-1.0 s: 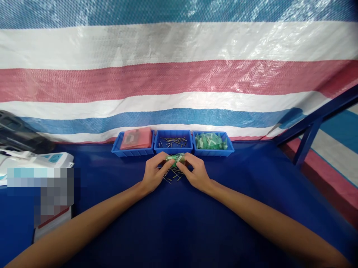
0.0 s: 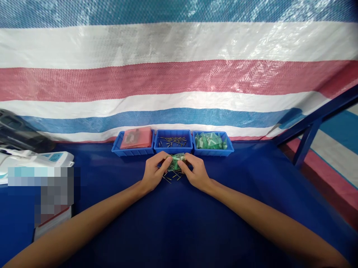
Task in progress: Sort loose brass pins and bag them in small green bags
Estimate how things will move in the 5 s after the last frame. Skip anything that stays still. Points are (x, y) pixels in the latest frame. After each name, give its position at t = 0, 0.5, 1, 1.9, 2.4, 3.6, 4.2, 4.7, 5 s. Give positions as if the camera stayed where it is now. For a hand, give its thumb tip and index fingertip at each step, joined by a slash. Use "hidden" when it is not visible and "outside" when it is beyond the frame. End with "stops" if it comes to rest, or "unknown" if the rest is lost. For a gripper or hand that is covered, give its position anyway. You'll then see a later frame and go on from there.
left hand: (171, 158)/(171, 165) (171, 159)/(173, 163) (176, 162)/(176, 161) (173, 159)/(168, 173) (173, 159)/(173, 162) (174, 160)/(174, 165) stops
right hand: (179, 161)/(184, 169) (178, 163)/(186, 172) (182, 159)/(184, 168) (179, 163)/(180, 164) (178, 162)/(183, 167) (177, 165)/(181, 167) (177, 166)/(180, 167) (177, 165)/(180, 169) (177, 164)/(177, 166)

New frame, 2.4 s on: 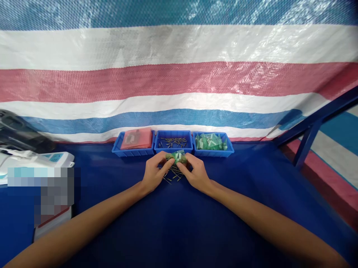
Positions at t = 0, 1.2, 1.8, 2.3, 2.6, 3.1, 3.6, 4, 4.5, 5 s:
left hand: (173, 160)/(173, 163) (174, 161)/(174, 166) (173, 162)/(172, 168) (172, 161)/(172, 167) (173, 161)/(172, 166) (174, 161)/(169, 172) (176, 163)/(173, 168) (174, 161)/(172, 167) (174, 161)/(173, 167) (175, 162)/(171, 172)

